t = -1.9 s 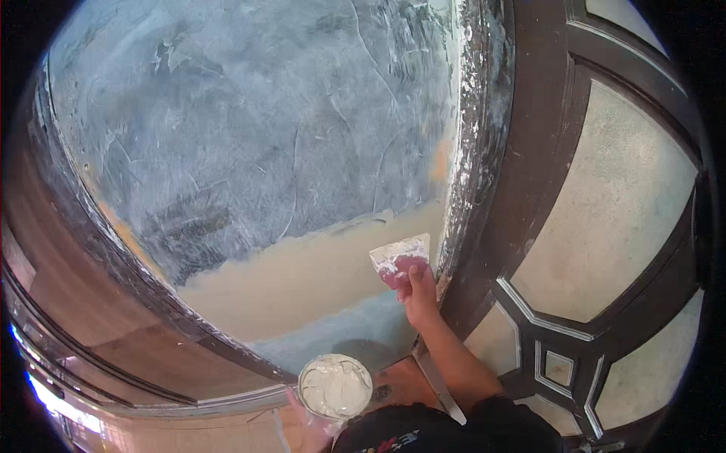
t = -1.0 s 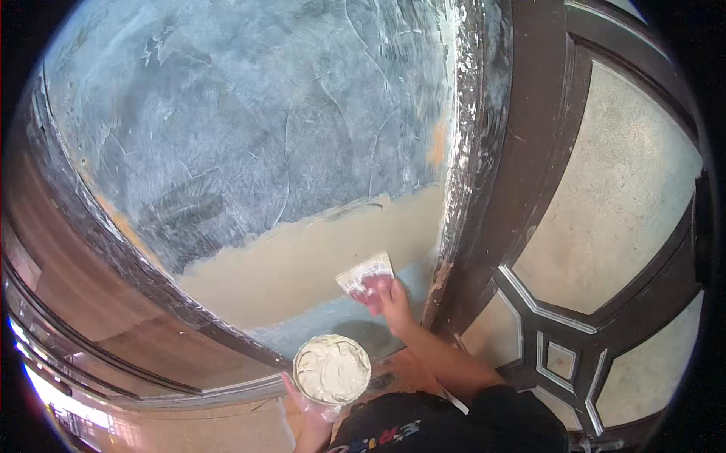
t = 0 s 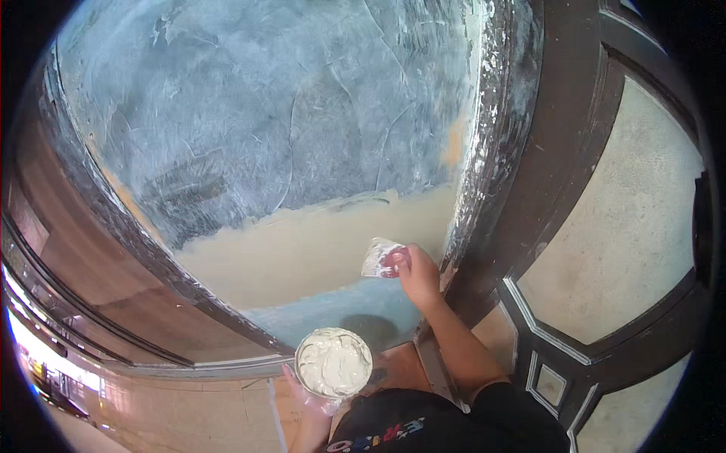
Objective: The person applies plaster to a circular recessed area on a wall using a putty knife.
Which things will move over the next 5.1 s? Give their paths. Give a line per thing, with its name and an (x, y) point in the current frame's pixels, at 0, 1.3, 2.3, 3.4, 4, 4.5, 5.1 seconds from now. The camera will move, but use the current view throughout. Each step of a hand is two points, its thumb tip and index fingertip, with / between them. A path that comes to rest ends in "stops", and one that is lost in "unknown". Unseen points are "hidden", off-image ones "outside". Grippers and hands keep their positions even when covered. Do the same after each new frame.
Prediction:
red putty scraper: (385, 259) (371, 306) (392, 271) (379, 223) (389, 248) (383, 225) (384, 252)
round tub of plaster: (334, 364) (314, 331) (312, 336) hidden (318, 341) (320, 342) (322, 345)
left hand: (285, 368)/(316, 345) (257, 335)/(296, 307) (258, 339)/(290, 310) unknown
right hand: (396, 257)/(405, 255) (373, 288)/(372, 279) (411, 273)/(411, 263) (392, 226)/(388, 225) (403, 247)/(399, 247) (398, 236)/(393, 231) (396, 253)/(390, 250)

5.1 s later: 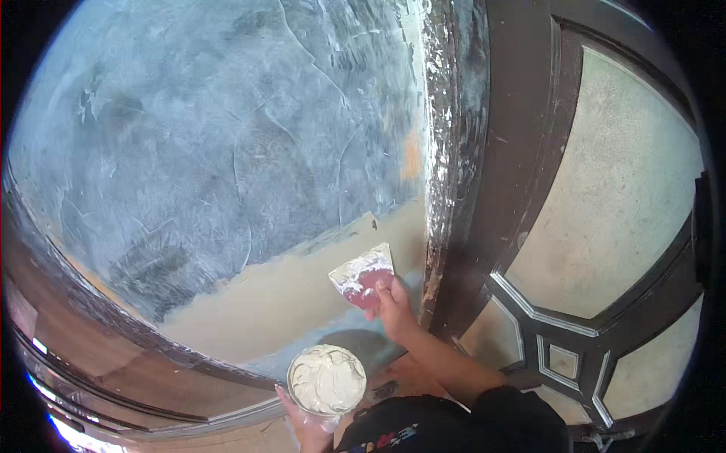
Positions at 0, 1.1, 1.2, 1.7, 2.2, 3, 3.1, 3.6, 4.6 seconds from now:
red putty scraper: (365, 277) (374, 282) (368, 273) (369, 265) (366, 265) (362, 271) (348, 262) (362, 259) (384, 286)
round tub of plaster: (327, 381) (331, 390) (331, 390) (328, 397) (330, 399) (333, 401) (332, 400) (336, 397) hidden
right hand: (378, 276)/(371, 273) (383, 281)/(380, 278) (382, 274)/(378, 270) (387, 266)/(381, 264) (384, 267)/(379, 266) (379, 271)/(374, 270) (365, 265)/(366, 266) (379, 265)/(376, 262) (394, 283)/(392, 285)

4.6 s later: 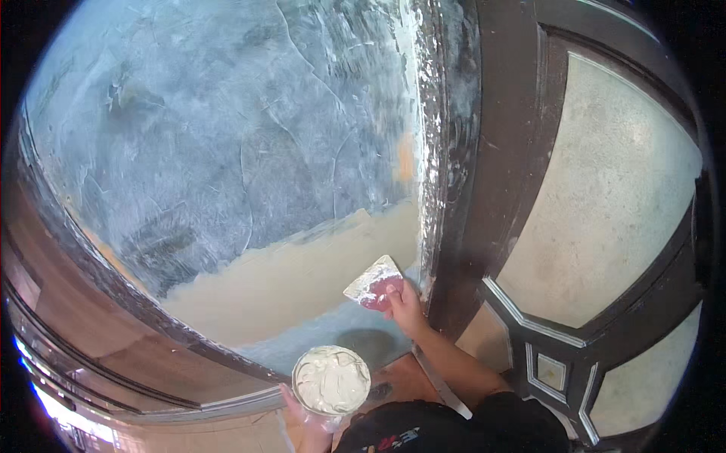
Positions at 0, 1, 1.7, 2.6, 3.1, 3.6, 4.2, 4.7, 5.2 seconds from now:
red putty scraper: (377, 284) (363, 270) (339, 297) (327, 291) (342, 314) (357, 373) (339, 355) (339, 344) (340, 336)
round tub of plaster: hidden (349, 382) (318, 389) (298, 390) (278, 375) (306, 369) (296, 362) stops
right hand: (386, 282)/(385, 283) (377, 270)/(372, 267) (350, 298)/(346, 299) (345, 287)/(355, 288) (346, 300)/(350, 291) (338, 319)/(344, 313) (333, 336)/(345, 330) (331, 321)/(342, 321) (337, 308)/(349, 315)

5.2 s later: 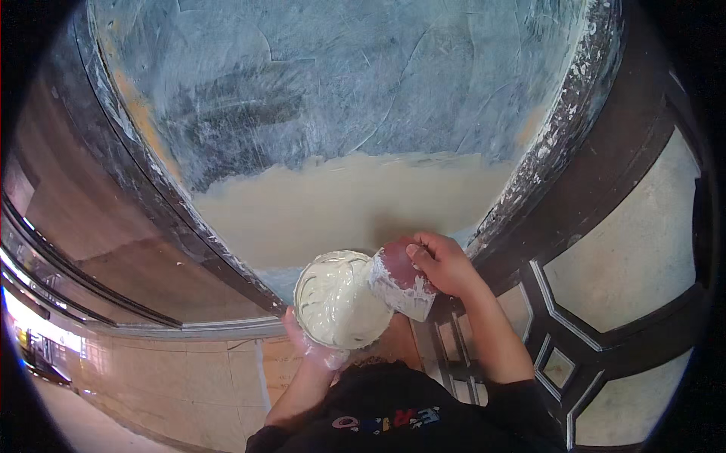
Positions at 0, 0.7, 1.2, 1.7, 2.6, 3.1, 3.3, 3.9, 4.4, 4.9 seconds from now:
red putty scraper: (403, 279) (399, 263) (411, 247) (398, 262) (405, 288) (444, 243) (460, 207) (445, 204) (440, 194) (424, 198)
round tub of plaster: (344, 300) (338, 298) (329, 300) (326, 300) (351, 312) (357, 313) (360, 313) (363, 321) (366, 313) (364, 307)
left hand: (285, 305)/(320, 277) (283, 308)/(311, 279) (270, 306)/(306, 276) (264, 306)/(301, 273) (290, 316)/(326, 286) unknown
right hand: (410, 248)/(416, 258) (418, 237)/(416, 242) (433, 251)/(436, 239) (417, 278)/(428, 266) (397, 271)/(391, 251) (461, 243)/(463, 237) (471, 219)/(471, 216) (460, 212)/(451, 204) (455, 206)/(446, 201) (441, 208)/(433, 207)

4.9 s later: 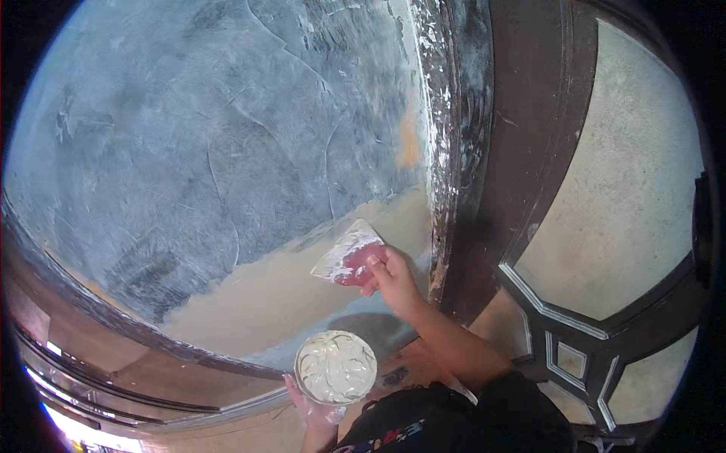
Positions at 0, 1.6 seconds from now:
red putty scraper: (352, 255) (396, 265)
right hand: (371, 259)/(366, 258) (405, 258)/(406, 249)

